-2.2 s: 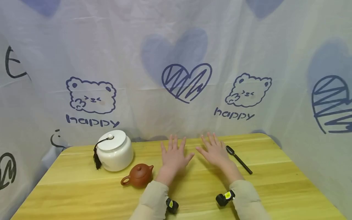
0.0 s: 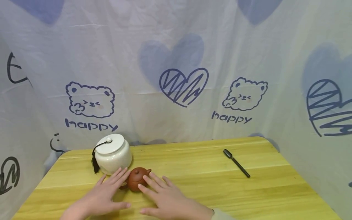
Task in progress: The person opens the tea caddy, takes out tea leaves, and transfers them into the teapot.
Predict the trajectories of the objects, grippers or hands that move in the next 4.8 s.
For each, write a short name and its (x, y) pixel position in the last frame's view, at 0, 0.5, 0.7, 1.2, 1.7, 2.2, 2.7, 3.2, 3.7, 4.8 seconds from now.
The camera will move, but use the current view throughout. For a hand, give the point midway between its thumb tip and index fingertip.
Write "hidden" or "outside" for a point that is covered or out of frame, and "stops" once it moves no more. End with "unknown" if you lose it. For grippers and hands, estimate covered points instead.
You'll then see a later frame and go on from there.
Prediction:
brown clay teapot: (138, 180) (138, 180) (139, 180) (145, 183) (157, 182) (173, 179) (183, 178) stops
small brown teapot lid: (137, 173) (137, 173) (137, 174) (145, 174) (157, 175) (173, 172) (183, 171) stops
left hand: (133, 182) (133, 184) (133, 185) (138, 188) (149, 189) (164, 184) unknown
right hand: (140, 193) (139, 192) (139, 193) (146, 195) (159, 194) (173, 194) (182, 193) (184, 191) (189, 171) (181, 166)

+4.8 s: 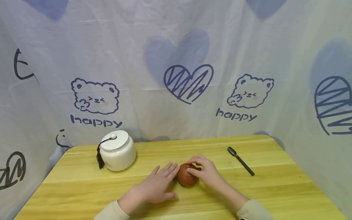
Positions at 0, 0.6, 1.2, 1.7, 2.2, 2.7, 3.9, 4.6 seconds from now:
small brown teapot lid: (188, 169) (188, 168) (188, 168) (188, 168) (188, 164) (198, 154) (207, 159) (209, 162)
left hand: (178, 176) (178, 176) (181, 168) (182, 167) unknown
right hand: (184, 163) (184, 164) (185, 164) (184, 163) (186, 158) (196, 149) (204, 153) (206, 156)

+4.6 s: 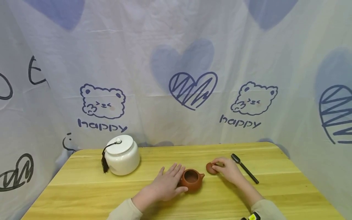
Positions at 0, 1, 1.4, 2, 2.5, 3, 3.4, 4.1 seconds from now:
right hand: (209, 162) (213, 153) (214, 147) (201, 153) (175, 159) (152, 155) (143, 151) (135, 150)

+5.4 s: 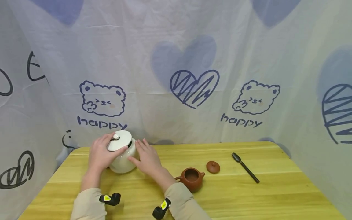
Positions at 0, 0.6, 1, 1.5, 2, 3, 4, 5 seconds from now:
white tea caddy lid with tassel: (119, 140) (106, 146) (92, 156) (70, 170) (85, 175) (102, 188) stops
left hand: (122, 138) (111, 144) (99, 154) (80, 168) (92, 173) (109, 185) (106, 186) (99, 166)

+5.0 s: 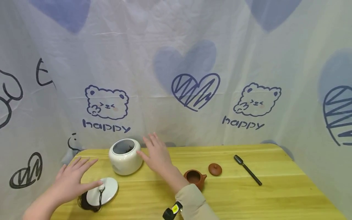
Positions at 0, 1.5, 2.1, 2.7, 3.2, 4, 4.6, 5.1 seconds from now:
black tea scoop: (247, 170) (247, 170) (247, 170) (247, 170) (247, 170) (247, 169) (245, 166) (243, 161)
left hand: (103, 167) (118, 136) (123, 143) stops
right hand: (142, 142) (220, 150) (240, 155) (246, 156) (247, 162) (251, 176) (251, 168) (249, 163)

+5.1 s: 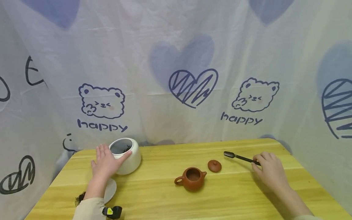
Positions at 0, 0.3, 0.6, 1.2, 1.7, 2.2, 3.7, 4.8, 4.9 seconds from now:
black tea scoop: (243, 158) (240, 155) (236, 153) (222, 148) (202, 144) (180, 142) (136, 140) (126, 146) (127, 147)
right hand: (248, 159) (245, 156) (242, 152) (230, 146) (210, 142) (188, 139) (144, 136) (133, 137) (132, 138)

